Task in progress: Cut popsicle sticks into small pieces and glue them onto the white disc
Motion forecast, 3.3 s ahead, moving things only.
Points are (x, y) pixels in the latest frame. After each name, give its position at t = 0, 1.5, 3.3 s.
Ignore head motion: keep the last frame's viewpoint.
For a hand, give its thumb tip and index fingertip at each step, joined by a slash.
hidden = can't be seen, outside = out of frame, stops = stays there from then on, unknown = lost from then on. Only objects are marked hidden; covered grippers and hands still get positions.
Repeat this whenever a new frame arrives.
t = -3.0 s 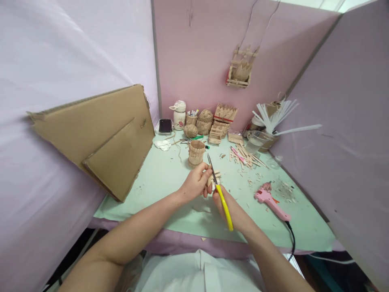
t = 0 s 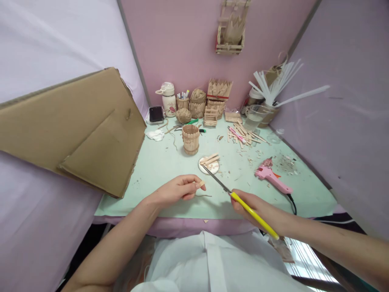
yellow-handled scissors: (239, 200) (231, 200) (236, 204)
small popsicle stick piece: (200, 184) (211, 179) (208, 183)
left hand: (202, 184)/(204, 191) (214, 182)/(214, 187) (208, 186)/(214, 189)
right hand: (229, 203)/(242, 208) (221, 200)/(225, 211) (228, 212)/(237, 216)

